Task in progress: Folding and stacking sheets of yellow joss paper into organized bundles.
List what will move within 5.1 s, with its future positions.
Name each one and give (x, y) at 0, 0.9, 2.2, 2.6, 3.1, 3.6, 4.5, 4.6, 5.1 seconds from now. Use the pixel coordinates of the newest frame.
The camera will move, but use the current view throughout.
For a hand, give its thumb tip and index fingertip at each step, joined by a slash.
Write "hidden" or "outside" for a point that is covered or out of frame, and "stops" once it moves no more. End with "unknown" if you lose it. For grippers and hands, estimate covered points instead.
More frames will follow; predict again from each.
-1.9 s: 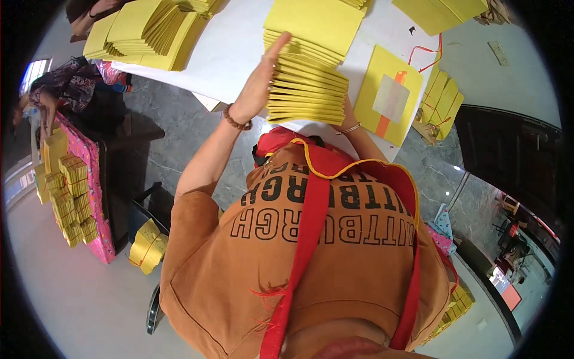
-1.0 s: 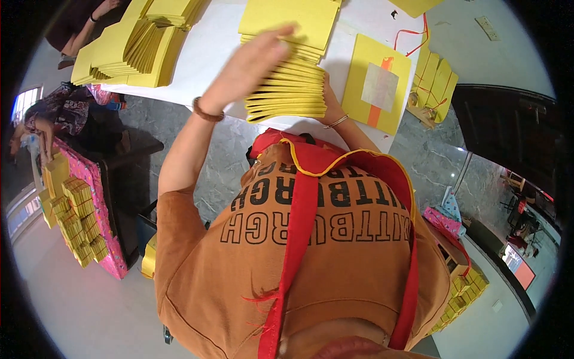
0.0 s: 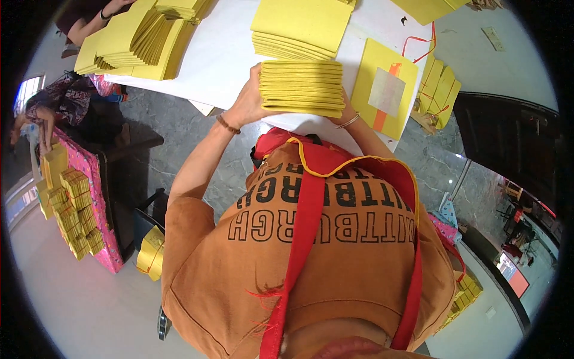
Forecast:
stack of folded yellow joss paper: (301, 87) (290, 76) (290, 94) (294, 88) (296, 88) (303, 93) (264, 87) (260, 79) (255, 76)
left hand: (287, 111)/(277, 68) (207, 121)/(215, 63) (289, 118)/(271, 55) (286, 114)/(270, 66) (284, 110)/(272, 69) (274, 123)/(250, 60) (235, 90)/(241, 80) (232, 79)/(236, 75) (225, 75)/(229, 66)
right hand: (303, 107)/(313, 69) (317, 107)/(338, 62) (311, 121)/(307, 62) (302, 129)/(332, 57) (295, 113)/(310, 70) (300, 124)/(311, 87) (295, 108)/(306, 86) (283, 97)/(296, 85) (270, 93)/(290, 82)

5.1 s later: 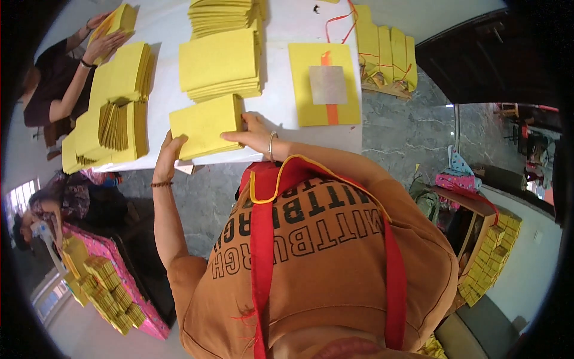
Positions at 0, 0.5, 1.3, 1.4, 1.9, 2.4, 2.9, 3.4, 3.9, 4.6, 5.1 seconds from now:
yellow joss sheets with silver foil square: (326, 84) (326, 84) (320, 85) (320, 85) (325, 88) (318, 103) (329, 50) (312, 38) (312, 38) (328, 20) outside
red plastic string: (341, 18) (341, 18) (341, 18) (341, 18) (341, 18) (339, 19) (357, 13) (371, 5) (356, 6) (358, 9) outside
left hand: (184, 136)/(186, 126) (173, 127)/(165, 111) (297, 78)/(276, 76) (298, 79)/(280, 77) (305, 89)/(292, 75) (297, 107)/(286, 92) (308, 50)/(299, 39) (295, 34)/(286, 25) (295, 35)/(277, 22) (323, 20)/(303, 0) outside
right hand: (224, 137)/(242, 117) (342, 85)/(340, 77) (341, 85)/(343, 76) (341, 84)/(342, 76) (350, 79)/(348, 75) (334, 57)/(329, 50) (343, 47)/(341, 47) (373, 25)/(371, 25) (349, 29)/(350, 29) (358, 38)/(358, 38) outside

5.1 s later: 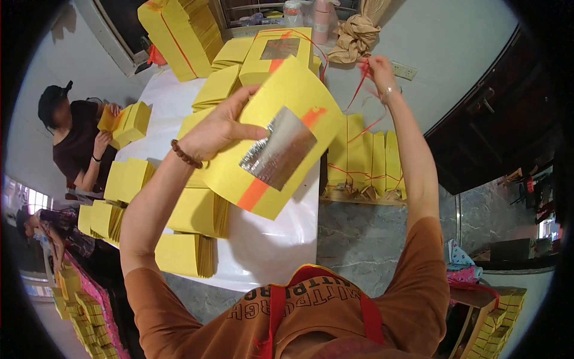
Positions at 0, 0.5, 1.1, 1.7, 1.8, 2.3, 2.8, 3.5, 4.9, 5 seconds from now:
yellow joss sheets with silver foil square: (276, 145) (284, 137) (293, 44) (287, 44) (285, 43) (283, 46) (280, 46) (272, 56) stops
red plastic string: (362, 74) (358, 68) (336, 7) (341, 39) (339, 38) (333, 45) (340, 64) (333, 116) stops
left hand: (267, 136)/(273, 93) (283, 122)/(293, 90) (277, 30)/(282, 26) (273, 33)/(274, 30) (270, 34)/(272, 30) (270, 42)/(267, 38) (258, 40)/(246, 31) (195, 105)/(200, 90) (180, 251)/(180, 241) (181, 251)/(180, 241)
right hand: (367, 58)/(366, 58) (332, 44)/(335, 49) outside outside (313, 1)/(319, 1) (305, 25)/(311, 21) (318, 41)/(321, 41) (339, 91)/(348, 77) (204, 259)/(213, 245) (204, 259)/(212, 246)

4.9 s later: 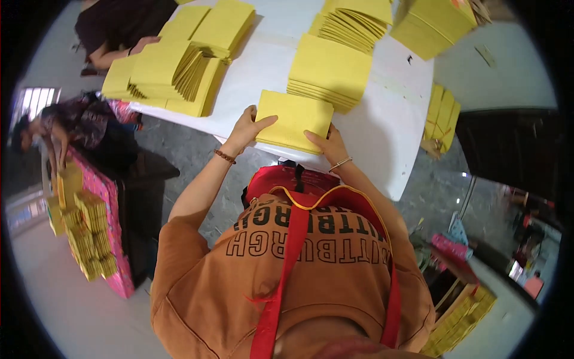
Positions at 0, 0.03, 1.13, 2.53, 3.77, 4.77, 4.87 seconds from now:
stack of folded yellow joss paper: (293, 121) (294, 121) (385, 163) (401, 142) (347, 161) (311, 132) (312, 132)
left hand: (274, 117)/(262, 109) (275, 118)/(261, 109) (348, 172)/(363, 117) (367, 165)/(381, 110) (328, 153)/(300, 132) (295, 135)/(279, 133) (286, 129)/(267, 123)
right hand: (307, 132)/(312, 121) (307, 133)/(312, 121) (375, 180)/(400, 150) (378, 165)/(396, 134) (344, 153)/(331, 132) (328, 151)/(348, 132) (330, 150)/(350, 132)

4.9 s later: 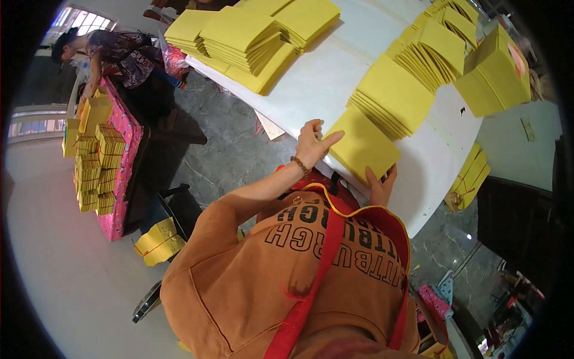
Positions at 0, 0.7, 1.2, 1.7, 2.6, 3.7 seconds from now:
stack of folded yellow joss paper: (240, 36) (247, 40) (249, 37) (283, 16) (426, 207) (438, 202)
left hand: (337, 135)/(319, 123) (241, 44)/(223, 58) (244, 44)/(219, 55) (264, 32)/(251, 8) (408, 217)/(425, 173) (437, 211)/(441, 169)
right hand: (370, 169)/(391, 159) (373, 167)/(398, 159) (374, 167)/(398, 158) (385, 168)/(408, 165) (402, 221)/(415, 206) (440, 217)/(436, 194)

